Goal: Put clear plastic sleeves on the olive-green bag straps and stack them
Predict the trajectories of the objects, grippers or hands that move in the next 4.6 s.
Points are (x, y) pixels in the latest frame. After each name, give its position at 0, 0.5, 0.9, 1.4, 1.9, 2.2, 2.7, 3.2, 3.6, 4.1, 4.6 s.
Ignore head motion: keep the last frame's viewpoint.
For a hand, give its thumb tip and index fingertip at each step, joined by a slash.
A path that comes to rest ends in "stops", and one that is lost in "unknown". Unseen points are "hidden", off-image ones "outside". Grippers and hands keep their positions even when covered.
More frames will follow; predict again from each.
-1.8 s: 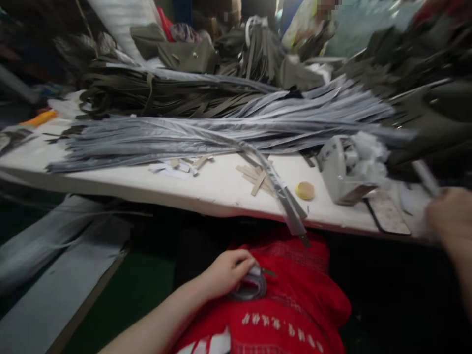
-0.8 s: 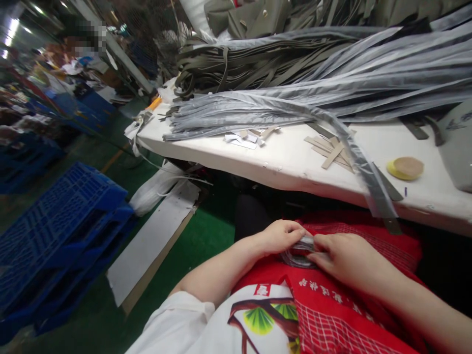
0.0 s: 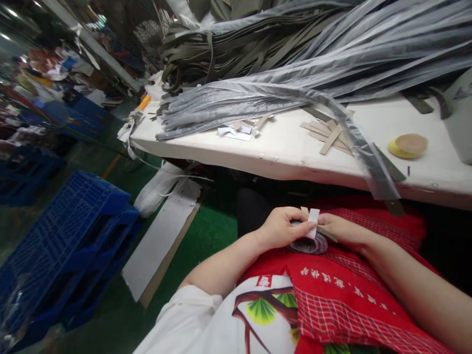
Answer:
coiled olive strap in clear sleeve: (308, 242) (313, 243) (309, 239) (318, 243) (318, 240) (311, 222) (322, 214) (323, 207) (315, 196) stops
small white paper strip: (313, 222) (316, 227) (310, 220) (324, 221) (321, 230) (324, 217) (325, 216) (327, 209) (320, 200) (313, 198) (314, 202)
left hand: (316, 226)/(311, 230) (319, 230)/(316, 237) (313, 220)/(311, 225) (329, 228)/(318, 230) (329, 237)/(317, 231) (326, 211)/(323, 211) (328, 206)/(320, 209) (332, 199)/(323, 204) (321, 196)/(316, 192) (312, 193)/(308, 192) (310, 208)/(313, 196)
right hand: (306, 230)/(305, 239) (313, 211)/(305, 223) (309, 215)/(308, 221) (319, 222)/(318, 231) (326, 229)/(318, 229) (332, 237)/(320, 212) outside outside (360, 204)/(360, 216) (317, 205)/(321, 217) (313, 203)/(307, 205)

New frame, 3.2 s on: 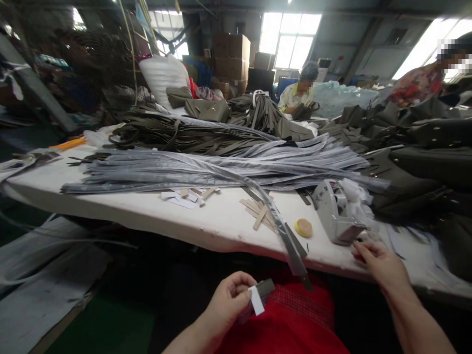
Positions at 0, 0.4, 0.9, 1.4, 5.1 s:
coiled olive strap in clear sleeve: (253, 297) (248, 281) (245, 286) (245, 284) hidden
small white paper strip: (257, 300) (252, 287) (245, 285) (245, 292) hidden
left hand: (258, 288)/(255, 290) (252, 282)/(249, 276) (243, 279)/(242, 277) (240, 302)/(243, 285) outside/(302, 1)
right hand: (358, 243)/(359, 249) (279, 292)/(282, 305) (247, 297)/(253, 310) (243, 294)/(240, 294) unknown

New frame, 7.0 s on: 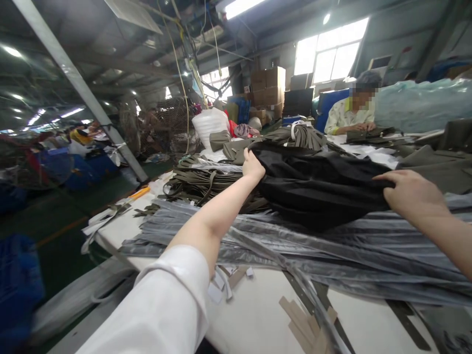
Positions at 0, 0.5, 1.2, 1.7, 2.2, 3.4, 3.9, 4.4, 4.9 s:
black fabric bag: (319, 187) (308, 202) stops
long olive strap in clear sleeve: (302, 280) (302, 280) (337, 326) outside outside outside outside outside outside
left hand: (262, 168)/(255, 152) (233, 219)/(232, 211) unknown
right hand: (390, 182)/(378, 178) (313, 219)/(320, 219) (290, 278)/(294, 300) (252, 315)/(247, 323) outside outside unknown

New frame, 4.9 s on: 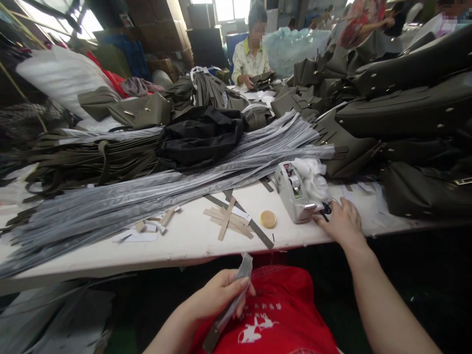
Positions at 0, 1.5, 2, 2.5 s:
long olive strap in clear sleeve: (232, 297) (235, 294) (226, 301) (219, 303)
left hand: (250, 278)/(252, 299) (250, 273)/(257, 293) (240, 274)/(250, 293) (235, 277)/(243, 296)

